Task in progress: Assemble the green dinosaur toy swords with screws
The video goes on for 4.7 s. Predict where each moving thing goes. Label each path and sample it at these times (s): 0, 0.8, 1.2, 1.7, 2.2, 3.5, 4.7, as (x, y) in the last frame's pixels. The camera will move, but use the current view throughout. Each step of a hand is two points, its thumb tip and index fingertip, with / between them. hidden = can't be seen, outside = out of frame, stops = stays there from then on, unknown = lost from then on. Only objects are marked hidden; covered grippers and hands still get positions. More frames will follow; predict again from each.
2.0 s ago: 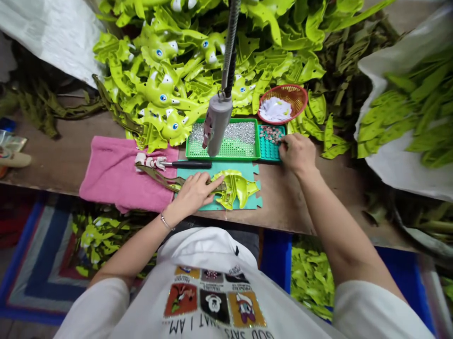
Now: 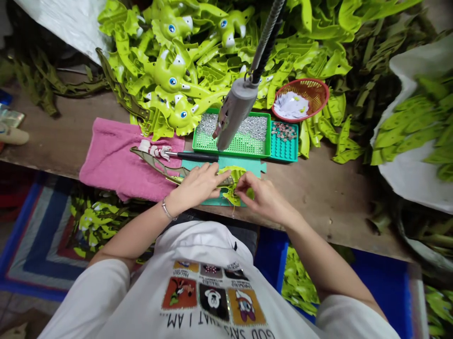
long olive blade insert: (166, 170) (171, 178) (183, 180) (179, 180) (179, 179) (183, 180) (183, 180)
small flashing LED module: hidden (233, 194) (238, 193) (228, 195) (231, 194) (242, 206) (236, 204)
left hand: (216, 190)/(230, 173) (212, 192)/(226, 178) (219, 200)/(222, 194) (222, 196)/(226, 190) (221, 188)/(226, 186) (218, 203)/(229, 196) (218, 210)/(228, 207)
right hand: (241, 191)/(241, 190) (234, 194)/(236, 189) (241, 190)/(243, 192) (228, 201)/(224, 196) (234, 196)/(234, 193) (239, 204)/(235, 204) (240, 207)/(240, 207)

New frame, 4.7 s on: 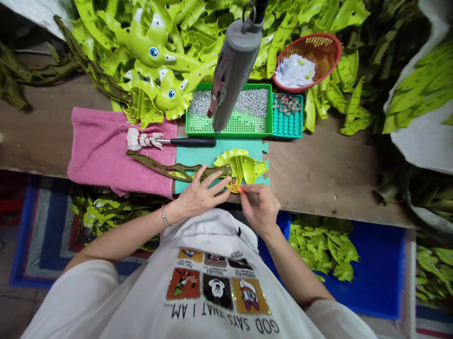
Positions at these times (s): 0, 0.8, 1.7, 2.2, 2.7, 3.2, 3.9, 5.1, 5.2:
left hand: (219, 196)/(230, 193) (226, 203)/(236, 192) (227, 209)/(239, 193) (229, 206)/(237, 192) (227, 203)/(236, 192) (227, 203)/(236, 192) (224, 201)/(235, 192) (176, 113)/(180, 69) (179, 110)/(181, 66)

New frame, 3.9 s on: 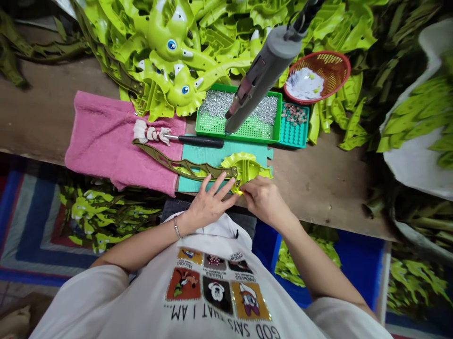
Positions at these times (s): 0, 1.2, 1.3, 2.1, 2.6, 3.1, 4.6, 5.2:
green dinosaur shell half with blue eye: hidden (167, 70) (171, 64) (90, 130) (176, 224) (210, 159) (221, 162) (246, 171)
left hand: (226, 202)/(238, 194) (187, 109)/(197, 65) (190, 106)/(198, 61) (55, 111)/(72, 102) (151, 207)/(163, 190) (160, 172)/(140, 166) (174, 194)/(144, 173) (210, 181)/(215, 169)
right hand: (245, 191)/(240, 195) (243, 189)/(246, 194) (243, 190)/(245, 194) (260, 191)/(253, 177) (204, 229)/(193, 208) (223, 185)/(220, 170) (243, 179)/(240, 164) (266, 179)/(261, 167)

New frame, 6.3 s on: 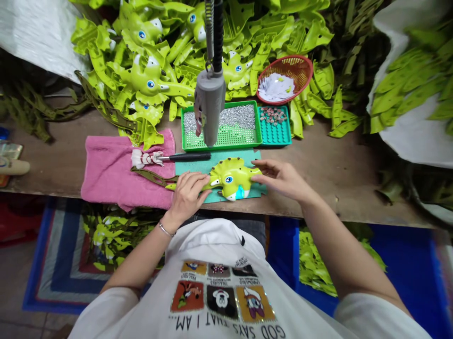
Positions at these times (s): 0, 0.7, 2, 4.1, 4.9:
green dinosaur shell half with blue eye: (232, 179) (231, 169) (231, 180) (221, 179) (224, 180)
long olive blade insert with cutouts: hidden hidden hidden (374, 163) (308, 152)
left hand: (211, 189)/(211, 180) (205, 182)/(210, 168) (176, 194)/(178, 178) (203, 186)/(208, 164) (221, 196)/(226, 167)
right hand: (251, 179)/(248, 168) (243, 178)/(242, 164) (217, 184)/(207, 179) (372, 134)/(389, 117) (254, 168)/(251, 173)

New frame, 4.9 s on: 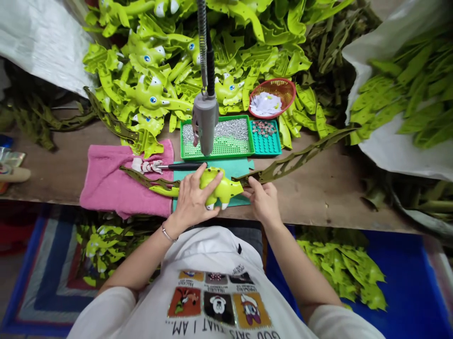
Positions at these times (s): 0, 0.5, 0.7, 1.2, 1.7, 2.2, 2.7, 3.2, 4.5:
long olive blade insert: (152, 183) (149, 185) (150, 186) (143, 188) (113, 200) (115, 189) (120, 176) (125, 175) (111, 170)
green dinosaur shell half with blue eye: (220, 187) (215, 191) (216, 192) (204, 193) (184, 200) (184, 194) (180, 193) (181, 191) (184, 192)
long olive blade insert with cutouts: (294, 162) (291, 165) (279, 167) (283, 170) (258, 170) (252, 175) (253, 181) (246, 180) (247, 183)
short olive handle sleeve: hidden hidden hidden hidden hidden hidden hidden (336, 164) (206, 197)
left hand: (217, 203)/(222, 175) (212, 207)/(218, 176) (210, 209)/(217, 177) (207, 212)/(209, 181) (181, 203)/(180, 201) (184, 196)/(182, 194) (177, 201)/(176, 185) (177, 198)/(176, 184) (179, 206)/(179, 196)
right hand: (247, 176)/(245, 181) (241, 182)/(236, 182) (241, 181)/(232, 184) (218, 195)/(222, 186) (203, 200)/(207, 188) (206, 194)/(207, 190) (302, 180)/(299, 176) (322, 176)/(328, 166) (218, 201)/(204, 193)

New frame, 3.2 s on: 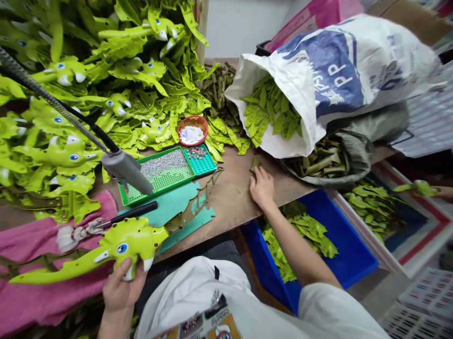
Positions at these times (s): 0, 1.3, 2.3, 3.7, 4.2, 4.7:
long olive blade insert: (44, 260) (15, 265) (55, 250) (46, 260) (44, 264) (48, 263)
green dinosaur shell half with blue eye: (133, 244) (135, 245) (129, 245) (117, 248) (115, 253) (122, 249)
long olive blade insert with cutouts: (198, 203) (168, 219) (203, 203) (190, 210) (186, 213) (184, 210)
short olive handle sleeve: (256, 166) (158, 239) (160, 241) hidden hidden hidden
small green blade backing piece: hidden hidden hidden (206, 215) (197, 216) (195, 217)
left hand: (129, 255)/(125, 238) (131, 264)/(131, 251) (184, 266)/(185, 254) (181, 238)/(176, 225) (184, 249)/(173, 214) (176, 238)/(173, 230)
right hand: (252, 177)/(253, 168) (172, 238)/(154, 237) (167, 237)/(165, 230) (201, 226)/(196, 217) (190, 229)/(190, 215) (186, 220)/(189, 203)

